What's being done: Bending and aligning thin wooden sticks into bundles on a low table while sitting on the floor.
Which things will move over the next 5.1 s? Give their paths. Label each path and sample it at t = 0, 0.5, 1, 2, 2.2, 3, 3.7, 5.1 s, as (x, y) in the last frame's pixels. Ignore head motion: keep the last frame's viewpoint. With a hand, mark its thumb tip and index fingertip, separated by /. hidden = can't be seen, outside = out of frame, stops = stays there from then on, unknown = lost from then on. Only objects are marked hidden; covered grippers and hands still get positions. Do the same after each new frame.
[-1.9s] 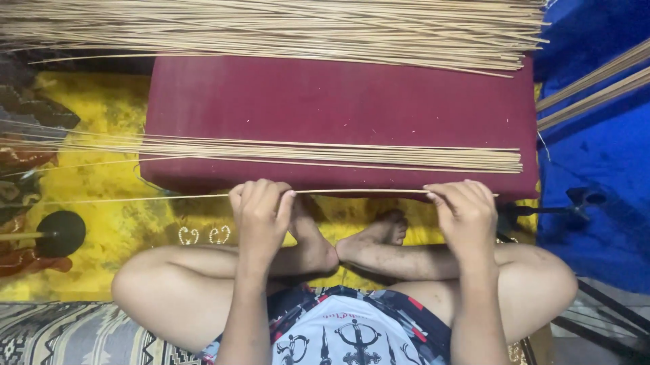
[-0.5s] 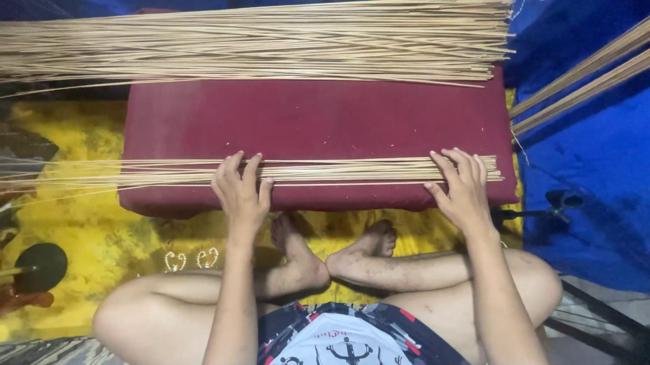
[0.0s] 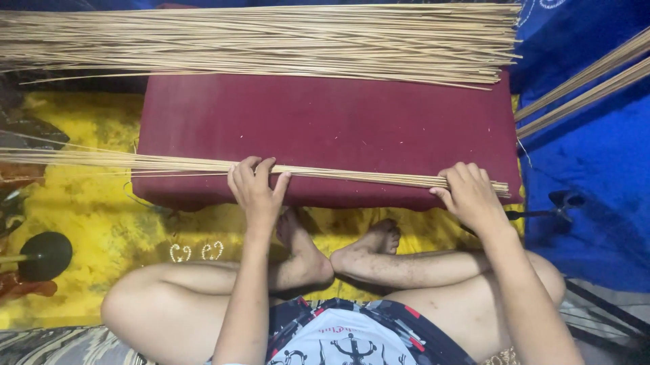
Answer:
small bundle of thin wooden sticks: (274, 169) (288, 171) (293, 171) (294, 167) (289, 169) (285, 172) stops
left hand: (291, 175)/(274, 161) (300, 184)/(283, 164) (292, 183)/(277, 181) (326, 179)/(313, 177) (320, 179)/(309, 176) (323, 184)/(312, 176) (320, 177)/(302, 172) (316, 177)/(296, 168)
right hand: (436, 192)/(443, 177) (444, 182)/(444, 170) (458, 173)/(472, 171) (497, 145)/(462, 143) (459, 169)/(458, 166) (513, 143)/(483, 132) (517, 168)/(470, 169) (459, 162)/(443, 175)

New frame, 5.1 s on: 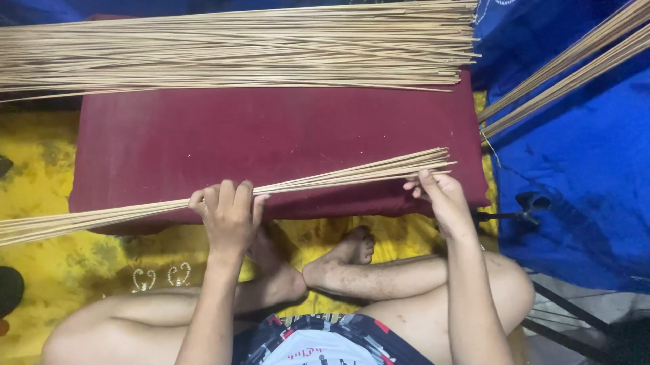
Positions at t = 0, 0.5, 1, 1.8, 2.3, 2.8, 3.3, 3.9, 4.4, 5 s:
small bundle of thin wooden sticks: (225, 197) (225, 192) (223, 192) (226, 194) (243, 193) (241, 190) (234, 195) (230, 194) (227, 197) (230, 188)
left hand: (269, 195)/(249, 185) (261, 191)/(242, 182) (260, 191)/(241, 182) (262, 192)/(242, 184) (270, 189)/(257, 184) (280, 186)/(263, 192) (287, 195)/(266, 175) (278, 197)/(260, 184) (280, 202)/(260, 194) (295, 190)/(278, 184)
right hand: (426, 168)/(411, 181) (464, 161)/(445, 170) (429, 163)/(421, 163) (416, 174)/(412, 183) (525, 156)/(479, 130) (484, 150)/(462, 138) (478, 148)/(461, 149) (438, 157)/(450, 135) (425, 156)/(402, 149) (377, 186)/(394, 174)

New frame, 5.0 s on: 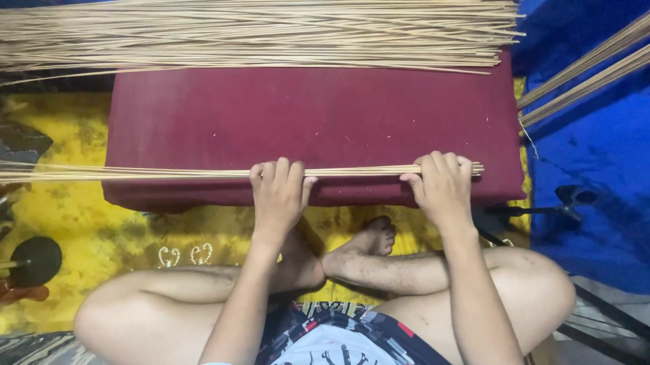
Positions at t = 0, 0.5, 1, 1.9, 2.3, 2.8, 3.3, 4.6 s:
small bundle of thin wooden sticks: (254, 173) (249, 175) (248, 177) (230, 183) stops
single thin wooden stick: hidden hidden hidden (250, 81) (237, 106) (227, 136) (233, 221) (240, 201)
left hand: (317, 178)/(300, 172) (285, 179)/(271, 169) (284, 181)/(265, 159) (305, 118)/(289, 85) (294, 112)/(281, 107) (243, 136)/(228, 136) (307, 220)/(294, 225) (240, 204)/(231, 207)
right hand: (400, 177)/(418, 165) (407, 175)/(421, 160) (396, 182)/(413, 150) (378, 114)/(382, 87) (382, 112)/(384, 92) (407, 136)/(410, 135) (358, 217)/(361, 213) (445, 207)/(448, 206)

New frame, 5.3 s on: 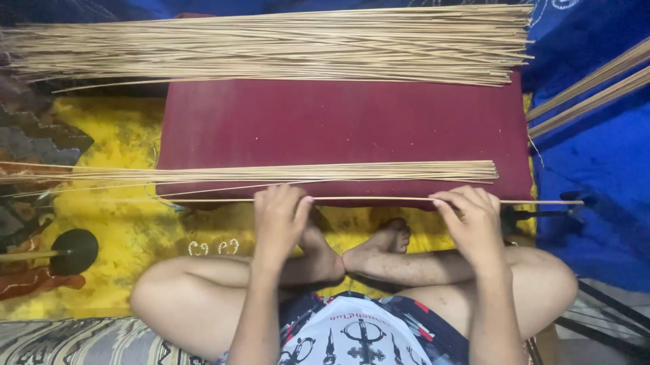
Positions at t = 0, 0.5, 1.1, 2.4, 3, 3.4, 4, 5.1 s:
single thin wooden stick: (320, 199) (284, 210) (292, 220) (342, 220) (351, 223) (262, 220) (264, 216) hidden
left hand: (313, 199)/(306, 201) (321, 211)/(314, 214) (333, 217)/(320, 223) (315, 223)/(306, 224) (312, 227)/(302, 228) (285, 218)/(279, 221) (284, 214)/(278, 218) (297, 169)/(290, 167)
right hand: (435, 203)/(432, 199) (416, 213)/(413, 211) (418, 223)/(414, 221) (398, 221)/(396, 219) (387, 221)/(383, 218) (383, 212)/(381, 209) (403, 208)/(400, 206) (428, 168)/(428, 164)

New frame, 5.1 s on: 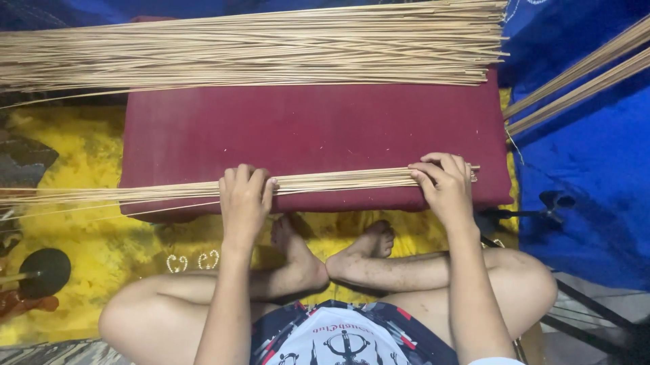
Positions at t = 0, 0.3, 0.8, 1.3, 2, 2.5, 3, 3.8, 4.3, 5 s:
small bundle of thin wooden sticks: (249, 187) (247, 185) (243, 187) (241, 187) (233, 189) (234, 185) (229, 186) (231, 187) (228, 184) (230, 181)
left hand: (274, 181)/(267, 179) (273, 177)/(264, 171) (273, 175)/(264, 169) (274, 181)/(265, 169) (264, 171)/(254, 183) (271, 168)/(264, 180) (270, 169)/(258, 179) (303, 185)/(276, 183) (308, 182)/(276, 186) (309, 178)/(278, 181)
right hand: (412, 173)/(412, 169) (410, 191)/(411, 170) (412, 189)/(418, 176) (415, 180)/(420, 173) (485, 145)/(450, 129) (469, 144)/(432, 140) (410, 181)/(413, 170) (412, 182)/(418, 173) (390, 174)/(393, 172) (411, 152)/(403, 166)

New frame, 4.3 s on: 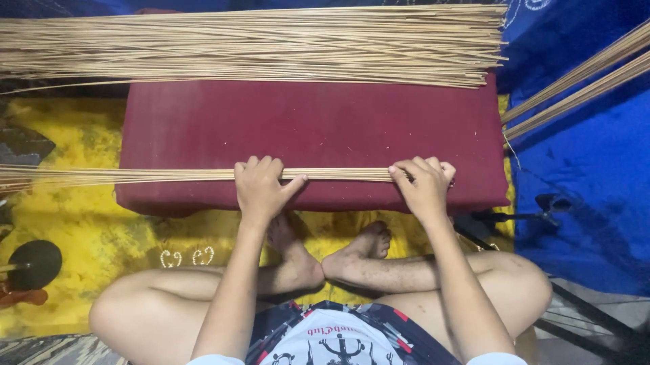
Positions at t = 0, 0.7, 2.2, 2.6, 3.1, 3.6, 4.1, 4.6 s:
right hand: (392, 171)/(394, 170) (412, 151)/(404, 164) (400, 153)/(403, 163) (399, 141)/(401, 157) (437, 117)/(421, 139) (401, 158)/(400, 159) (408, 146)/(402, 158) (394, 164)/(394, 165)

